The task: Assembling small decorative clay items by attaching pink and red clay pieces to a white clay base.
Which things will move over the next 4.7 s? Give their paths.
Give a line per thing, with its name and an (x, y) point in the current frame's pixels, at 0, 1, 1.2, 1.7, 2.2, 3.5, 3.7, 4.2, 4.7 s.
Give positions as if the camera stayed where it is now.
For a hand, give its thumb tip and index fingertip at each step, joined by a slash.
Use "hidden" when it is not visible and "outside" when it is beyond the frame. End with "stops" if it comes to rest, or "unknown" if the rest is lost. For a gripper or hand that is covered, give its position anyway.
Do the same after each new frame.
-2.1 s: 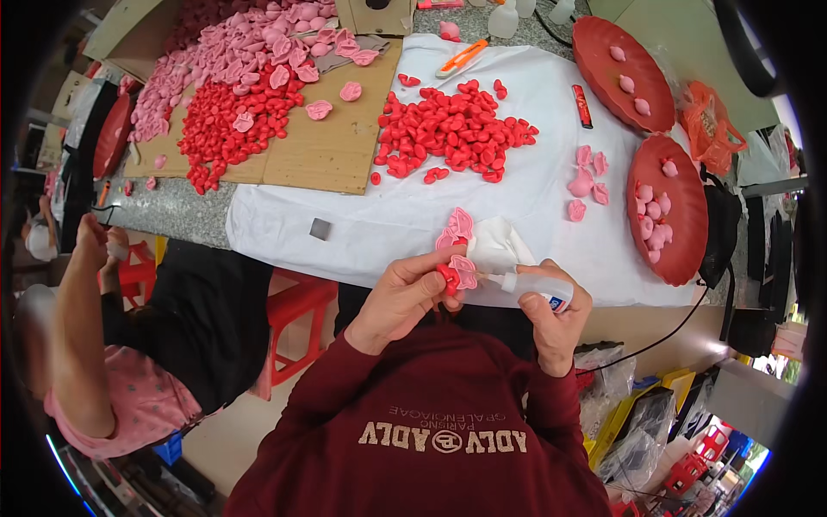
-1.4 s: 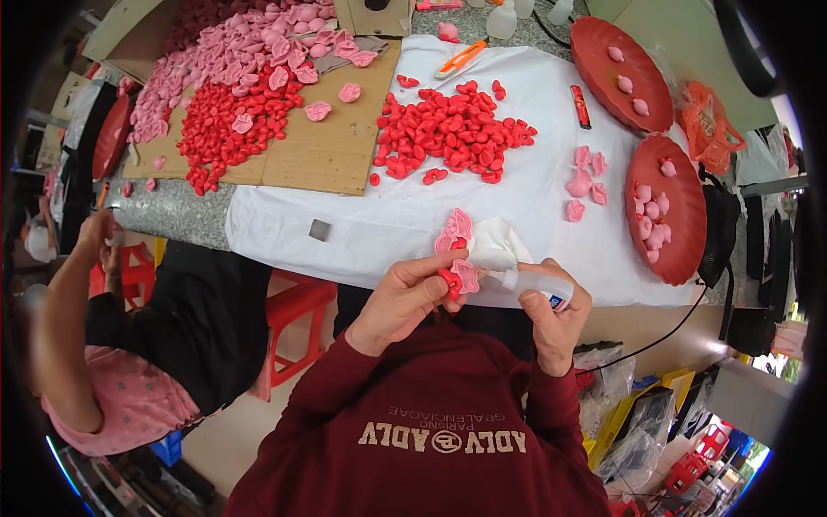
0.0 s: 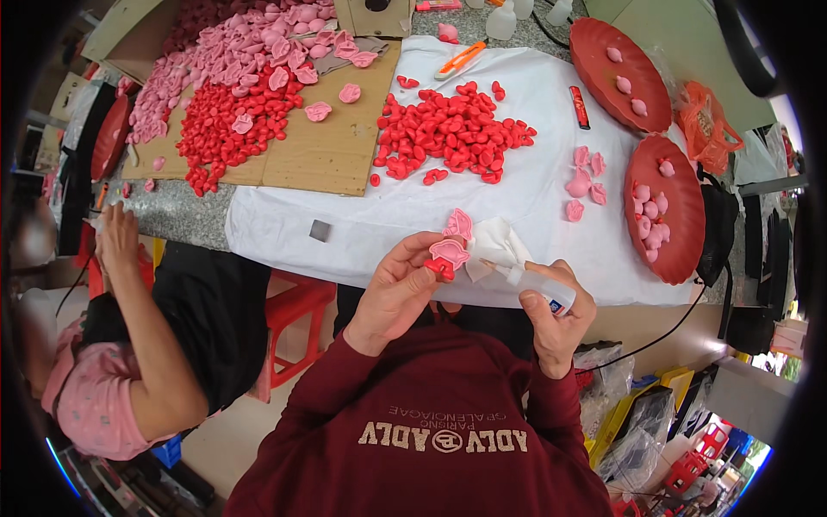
small plastic glue bottle: (541, 288) (536, 295) (529, 298) (526, 302) (531, 299) (551, 294) (536, 299) (532, 297) (526, 210)
pink clay body with red feet: (446, 257) (443, 258) (444, 257) (447, 259) (450, 262) (453, 268) (454, 270) (453, 272) (449, 276)
right hand: (521, 293)/(531, 265) (511, 303)/(526, 274) (504, 306)/(522, 274) (504, 310)/(516, 278) (509, 307)/(519, 275) (532, 299)/(542, 272) (514, 307)/(524, 281) (513, 304)/(518, 279) (516, 219)/(525, 192)

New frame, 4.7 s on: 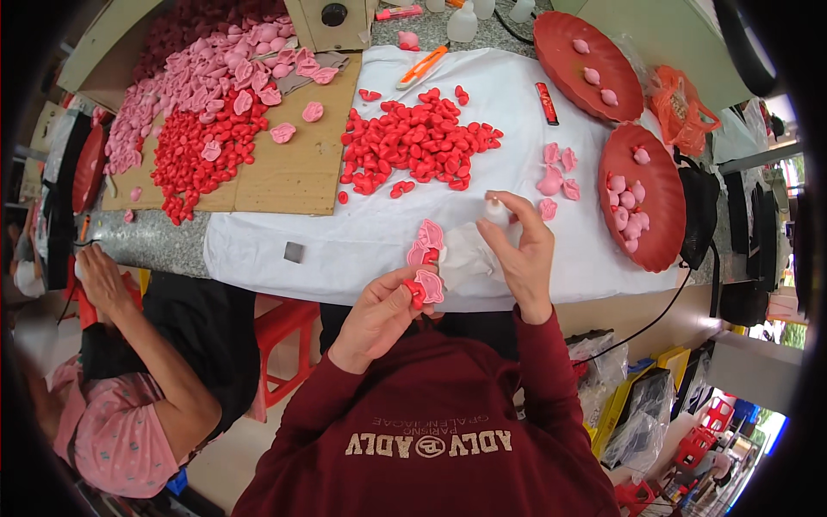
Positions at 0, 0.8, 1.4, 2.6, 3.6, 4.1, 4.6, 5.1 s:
small plastic glue bottle: (498, 215) (468, 203) stops
pink clay body with red feet: (425, 287) (433, 295) (448, 298) (453, 304) (455, 308) (470, 305) (469, 305) (462, 312)
pink clay half shell: (547, 208) (543, 223) (540, 233) (464, 301) (462, 304) (471, 294) (468, 296) (465, 290)
left hand: (401, 288)/(429, 269) (414, 293)/(443, 278) (431, 294)/(456, 277) (443, 299)/(460, 279) (449, 307)/(461, 289) (463, 311)/(467, 285) (470, 312)/(471, 266) (455, 315)/(458, 295)
right hand: (489, 224)/(495, 196) (531, 164)/(530, 152) (548, 253)/(546, 231) (471, 321)/(464, 288) (474, 316)/(460, 293) (481, 303)/(477, 279) (480, 305)/(470, 285) (468, 321)/(470, 297)

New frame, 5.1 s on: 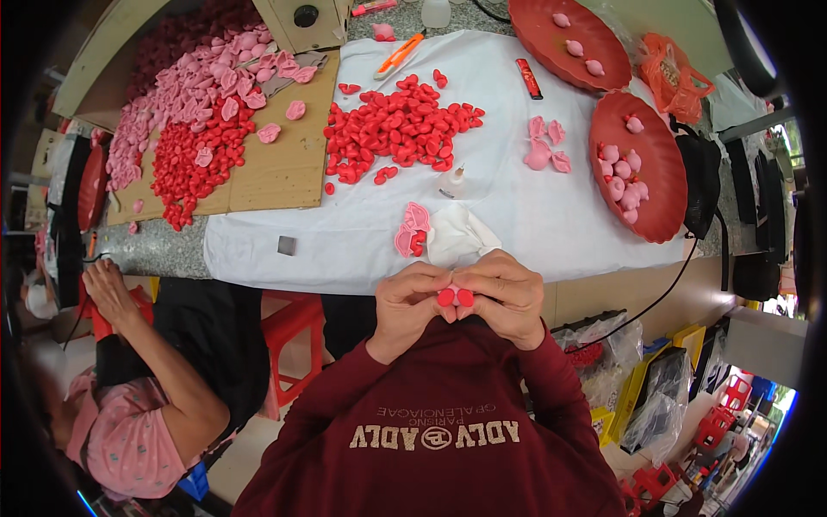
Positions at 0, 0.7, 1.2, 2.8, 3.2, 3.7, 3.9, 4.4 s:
pink clay body with red feet: (455, 295) (451, 271) (450, 280) (446, 277) (458, 275) (458, 287) stops
left hand: (449, 299)/(449, 277) (449, 283)/(442, 261) (438, 279)/(446, 268) (436, 278)/(442, 266) (439, 280)/(447, 260) (447, 277)/(453, 268) stops
right hand: (461, 304)/(460, 279) (464, 282)/(463, 253) (464, 284)/(463, 262) (462, 285)/(457, 258) (477, 275)/(470, 253) (475, 290)/(470, 268) (476, 294)/(469, 271) (471, 290)/(464, 268)

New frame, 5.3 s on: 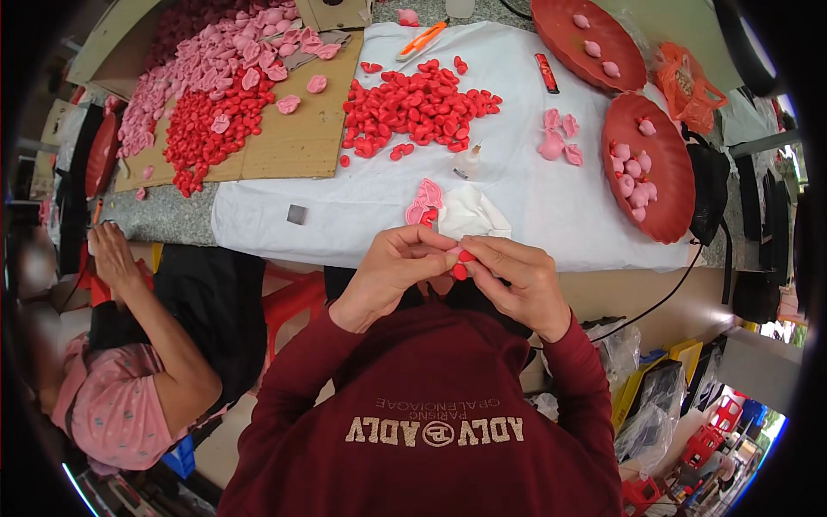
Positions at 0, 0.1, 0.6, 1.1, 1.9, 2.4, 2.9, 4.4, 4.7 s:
small plastic glue bottle: (467, 164) (467, 164) (467, 164) (467, 164) (467, 164) (467, 164) (467, 164) (493, 174) (492, 173)
pink clay body with red feet: (461, 264) (462, 263) (460, 258) (472, 251) (465, 255) (472, 259) (616, 190) hidden hidden
pink clay half shell: hidden hidden hidden (462, 249) (465, 252) (473, 257) (615, 187) hidden hidden
pink clay body with red feet: (420, 215) (420, 215) (420, 215) (420, 215) (420, 215) (420, 215) (420, 215) (400, 215) (432, 239)
right hand: (477, 268)/(468, 244) (478, 268)/(469, 243) (484, 260)/(473, 235) (475, 269)/(477, 229) (479, 265)/(485, 254) (493, 258)/(489, 244) (610, 199)/(626, 183) (504, 192)/(515, 165) (473, 249)/(476, 218)

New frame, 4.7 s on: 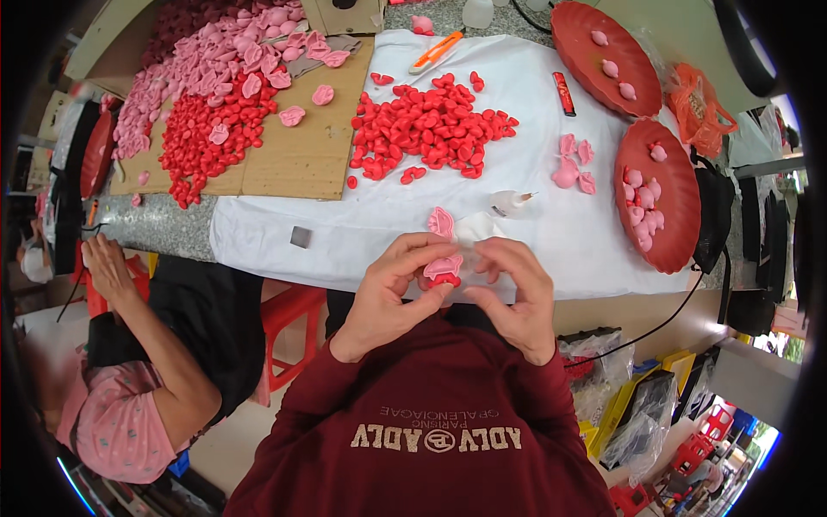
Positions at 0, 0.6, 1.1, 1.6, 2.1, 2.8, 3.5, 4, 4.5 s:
small plastic glue bottle: (505, 203) (505, 203) (526, 221) (527, 290) (517, 288) (526, 282) stops
left hand: (447, 286)/(450, 234) (425, 272)/(444, 231) (411, 266)/(443, 237) (416, 260)/(445, 232) (416, 263)/(448, 239) (418, 265)/(449, 241) (421, 269)/(453, 244) (423, 268)/(451, 241) (411, 266)/(433, 227)
right hand: (483, 281)/(489, 251) (515, 259)/(539, 229) (519, 231)/(531, 201) (511, 299)/(515, 270) (503, 296)/(505, 275) (513, 289)/(513, 271) (514, 283)/(512, 264) unknown

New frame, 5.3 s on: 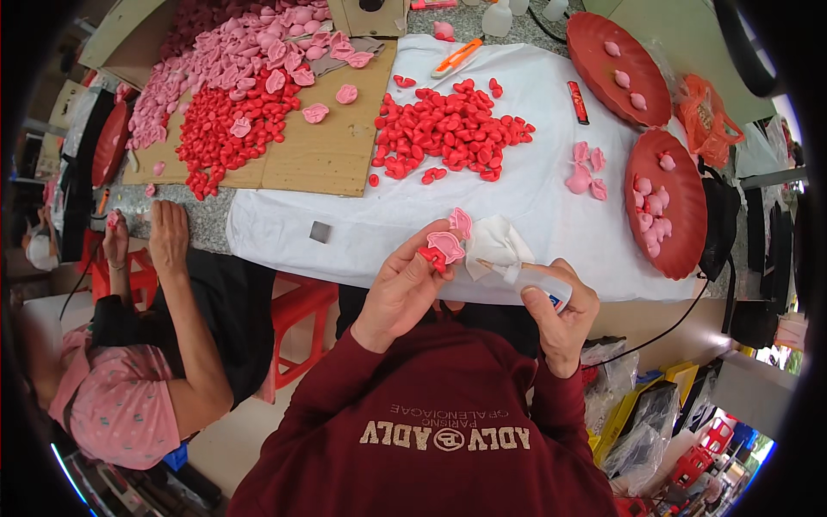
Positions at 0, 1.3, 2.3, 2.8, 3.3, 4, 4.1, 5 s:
small plastic glue bottle: (539, 284) (539, 235) (480, 196) stops
pink clay body with red feet: (441, 249) (436, 255) (445, 269) (461, 272) (457, 275) (469, 277) (471, 277) (472, 287)
pink clay half shell: (576, 182) (576, 182) (576, 182) (576, 182) (567, 203) (572, 224) (556, 241) (483, 283)
left hand: (420, 258)/(442, 220) (414, 259)/(442, 230) (422, 268)/(450, 245) (438, 269)/(467, 252) (436, 270)/(465, 255) (448, 273)/(475, 257) (452, 272)/(477, 257) (464, 281)/(482, 263)
right hand: (523, 292)/(531, 268) (523, 247)/(533, 218) (528, 175)/(528, 150) (543, 222)/(542, 193) (565, 211)/(575, 188) (570, 243)/(566, 216) (554, 258)/(554, 230) (485, 308)/(485, 271)

